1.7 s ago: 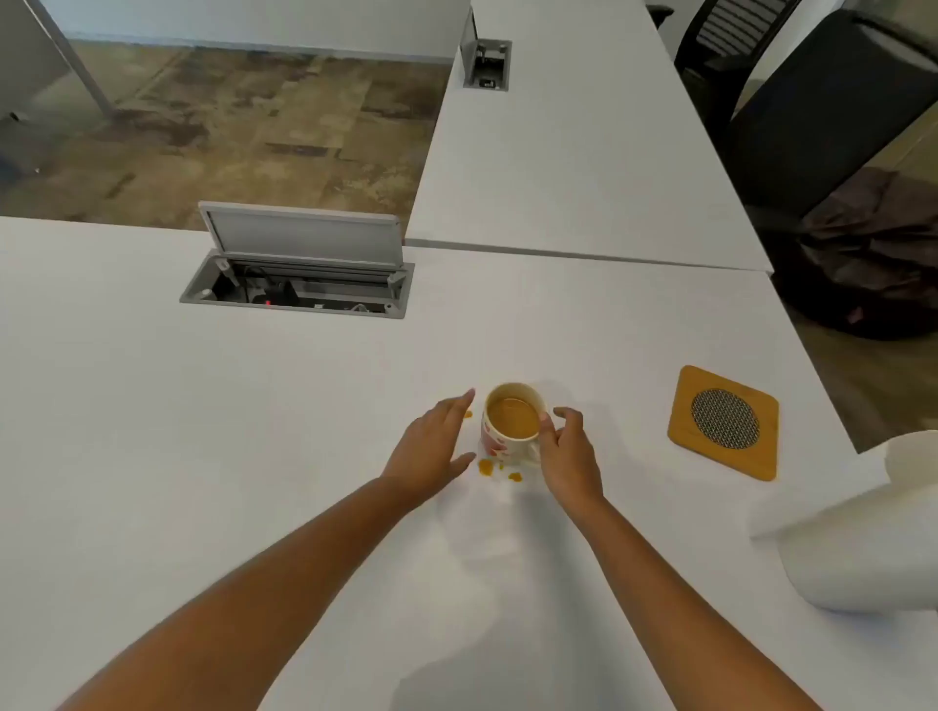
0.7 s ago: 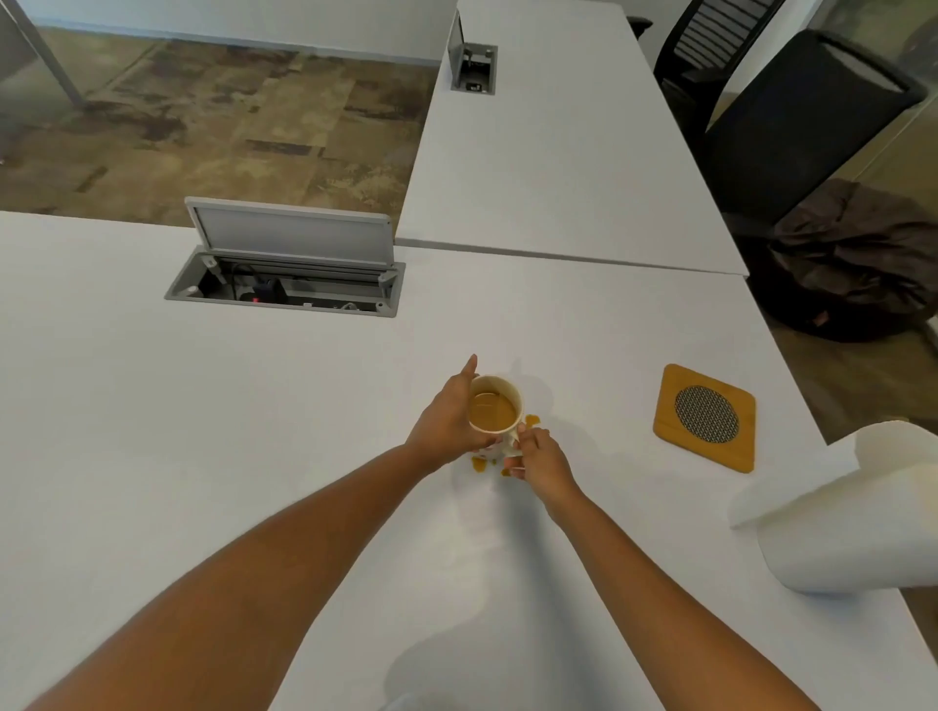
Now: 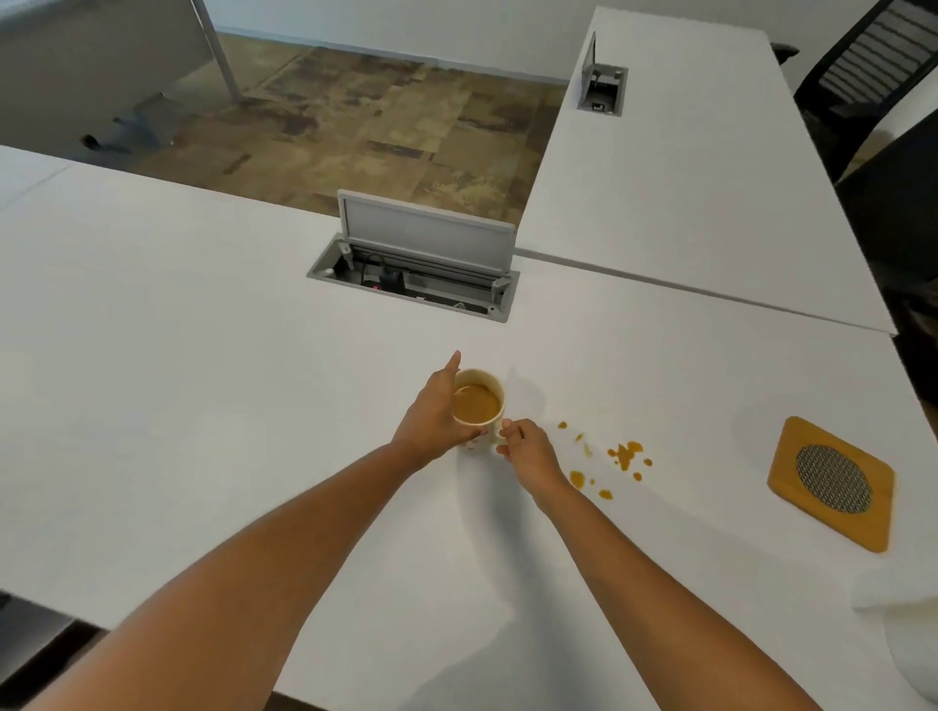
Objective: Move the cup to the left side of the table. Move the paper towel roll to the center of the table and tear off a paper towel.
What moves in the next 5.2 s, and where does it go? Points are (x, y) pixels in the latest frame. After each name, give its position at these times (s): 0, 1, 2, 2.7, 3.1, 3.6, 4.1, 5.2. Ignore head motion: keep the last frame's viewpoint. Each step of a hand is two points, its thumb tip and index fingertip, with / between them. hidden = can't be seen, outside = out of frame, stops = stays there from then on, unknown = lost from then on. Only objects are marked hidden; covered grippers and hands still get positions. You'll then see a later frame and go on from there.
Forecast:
white floral mug: (476, 406) (457, 410) (529, 433) stops
paper towel roll: (909, 630) (909, 630) (909, 630) outside outside (870, 558) (891, 588) (877, 528)
left hand: (495, 430)/(456, 352) (477, 428)/(426, 362) (715, 445)/(712, 396) (780, 474)/(799, 442) (824, 519)/(823, 500) (812, 474)/(839, 455) (862, 495)/outside (828, 501)/(900, 481)
right hand: (508, 418)/(501, 429) (548, 424)/(537, 432) outside outside outside (880, 565)/(875, 522) outside outside

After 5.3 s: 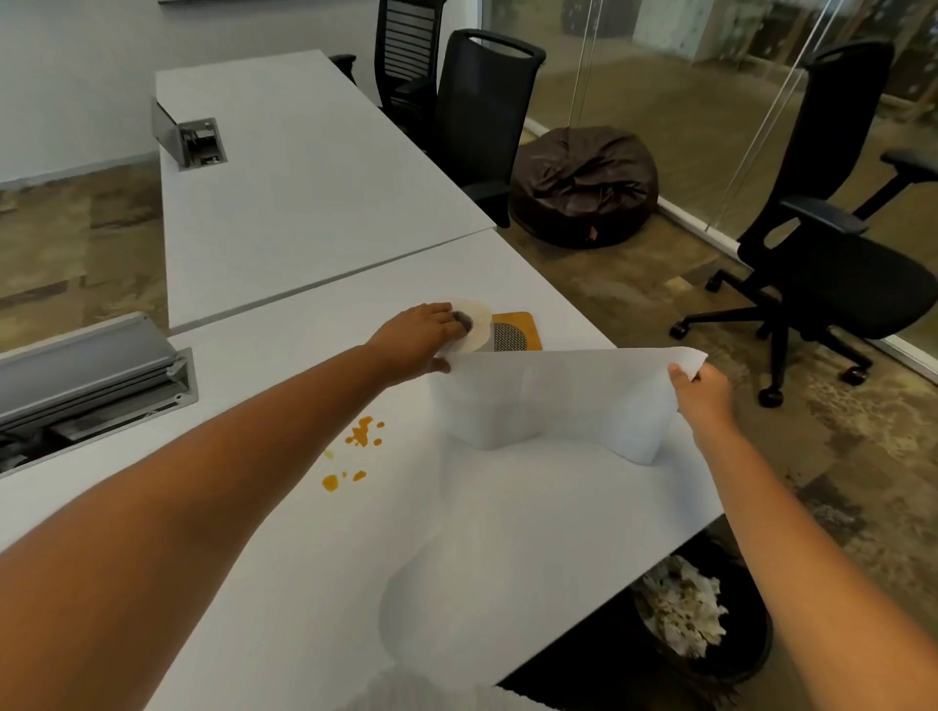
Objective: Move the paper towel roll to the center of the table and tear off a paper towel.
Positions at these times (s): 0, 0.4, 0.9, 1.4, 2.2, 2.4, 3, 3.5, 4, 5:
paper towel sheet: (604, 400) (585, 396) (589, 396) (572, 404) (547, 402) (559, 392) (557, 394) (570, 393) (553, 393) (551, 478)
left hand: (446, 366)/(466, 324) (443, 358)/(481, 324) (492, 376)/(487, 329) (492, 363)/(482, 334) (482, 392)/(481, 336) (466, 377)/(481, 331) (465, 374)/(478, 330) stops
right hand: (673, 363)/(677, 372) (620, 335)/(643, 311) (514, 360)/(525, 358) (522, 355)/(526, 360) (561, 407)/(568, 399) (574, 401)/(586, 395) (583, 404)/(592, 400) (595, 410)/(611, 417) (555, 410)/(573, 364) (492, 412)/(504, 391)

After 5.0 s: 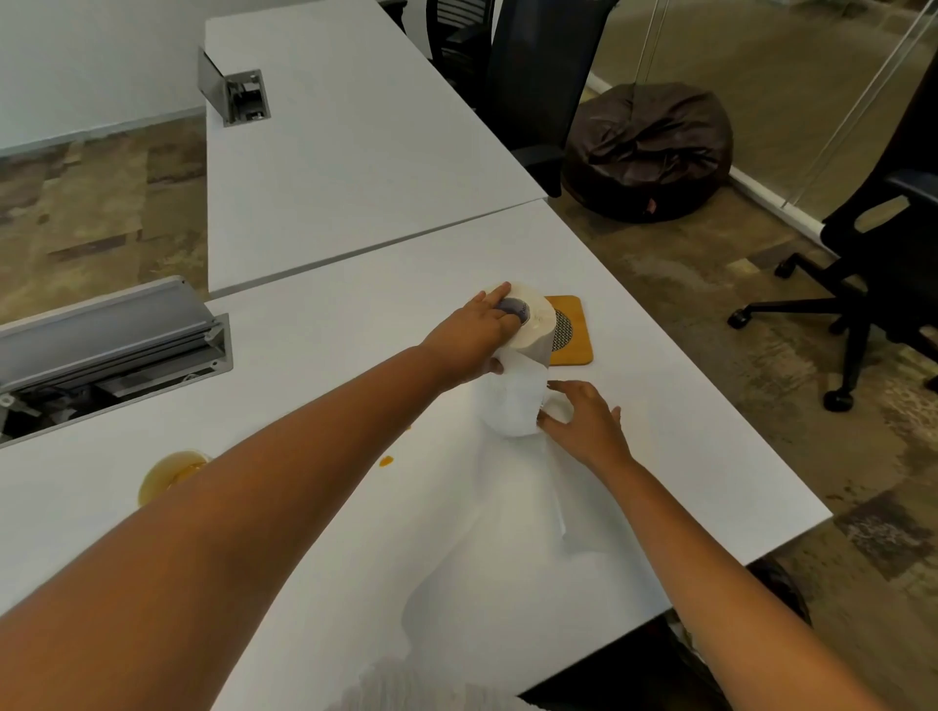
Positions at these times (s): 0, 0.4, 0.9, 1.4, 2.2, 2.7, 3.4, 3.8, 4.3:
paper towel sheet: (589, 487) (569, 519) (588, 506) (589, 511) (581, 507) (590, 487) (621, 474) (643, 464) (610, 454)
right hand: (530, 410)/(544, 386) (547, 395)/(553, 388) (569, 428)/(559, 413) (550, 416)/(554, 416) (547, 421)/(546, 427) (549, 425)/(568, 412) (572, 484)/(581, 442) (577, 472)/(589, 453) (572, 464)/(579, 472)

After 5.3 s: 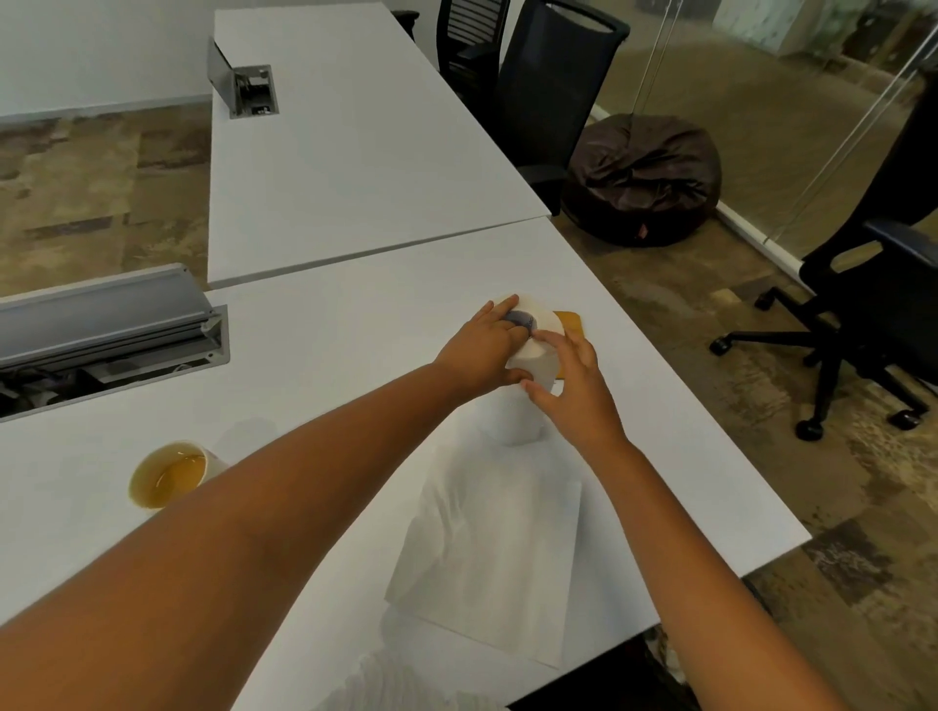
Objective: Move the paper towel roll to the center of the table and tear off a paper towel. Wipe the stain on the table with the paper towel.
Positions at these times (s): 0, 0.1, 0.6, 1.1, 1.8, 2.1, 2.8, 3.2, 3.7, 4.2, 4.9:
paper towel roll: (520, 378) (520, 376) (519, 374) (590, 370) (643, 379) (571, 412) stops
paper towel sheet: (491, 545) (491, 545) (491, 545) (494, 553) (508, 558) (479, 509) (371, 461) (369, 466) (378, 455) (370, 459) (368, 460)
left hand: (533, 376)/(533, 332) (527, 377)/(530, 333) (455, 440)/(448, 416) (434, 508)/(411, 498) (428, 520)/(426, 524) (405, 485)/(402, 487) (301, 476)/(300, 476) (325, 508)/(295, 476) (316, 511)/(301, 486) stops
right hand: (517, 376)/(542, 323) (516, 379)/(538, 327) (517, 370)/(539, 332) (598, 366)/(627, 345) (649, 340)/(696, 310) (564, 397)/(580, 368) (459, 453)/(464, 424) (421, 486)/(420, 455) (330, 514)/(320, 482) (324, 517)/(311, 479) (320, 516)/(309, 477)

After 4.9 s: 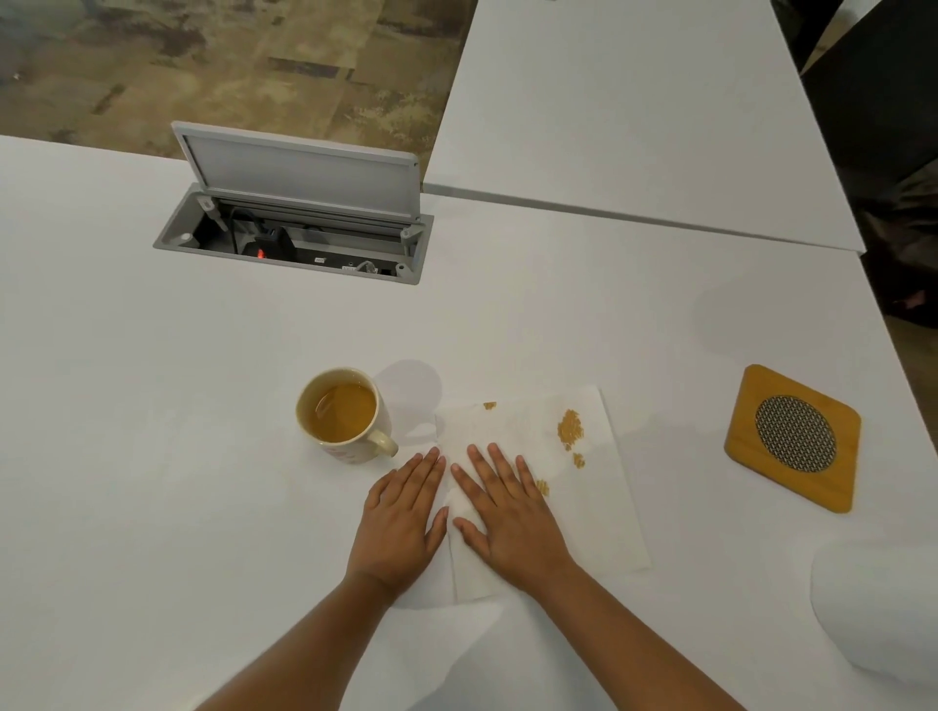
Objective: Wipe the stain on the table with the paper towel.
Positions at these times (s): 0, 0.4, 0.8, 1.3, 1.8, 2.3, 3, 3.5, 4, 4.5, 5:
paper towel sheet: (539, 491) (541, 485) (536, 451) (534, 449) (534, 450) (544, 428) (545, 433) (522, 449) (524, 447) (522, 440) (626, 382)
left hand: (447, 506)/(438, 461) (442, 505)/(436, 467) (439, 504)/(435, 469) (438, 502)/(434, 463) (426, 501)/(434, 475) stops
right hand: (457, 514)/(458, 460) (451, 533)/(465, 476) (448, 478)/(463, 421) (470, 458)/(491, 402) (461, 494)/(441, 456) (581, 432)/(579, 396) (573, 448)/(574, 434) (547, 449)/(559, 433) (557, 441)/(558, 446) (562, 429)/(562, 437) (670, 385)/(678, 385)

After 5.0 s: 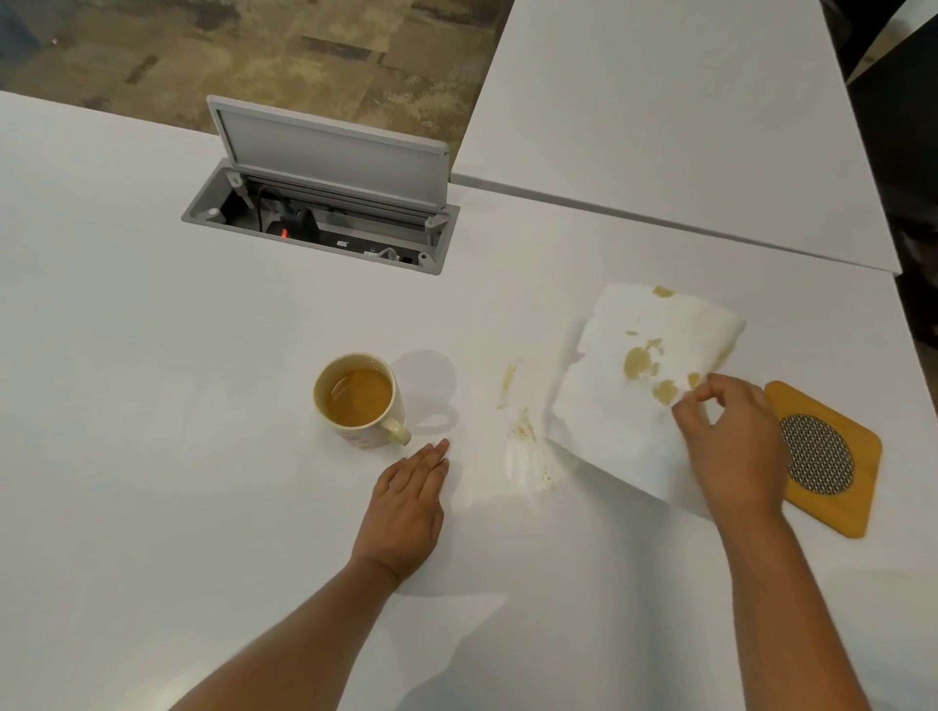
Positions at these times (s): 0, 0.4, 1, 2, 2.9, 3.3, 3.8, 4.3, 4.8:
paper towel sheet: (645, 388) (597, 419) (529, 423) (580, 368) (563, 493) (557, 487) (570, 485) (531, 467) (526, 456)
right hand: (690, 396)/(698, 396) (598, 422)/(603, 419) (519, 462)/(510, 420) (561, 397)/(570, 362) (629, 504)/(645, 489) (583, 533)/(603, 549) (604, 517)/(641, 508) (588, 443)/(586, 437) (531, 478)/(588, 433)

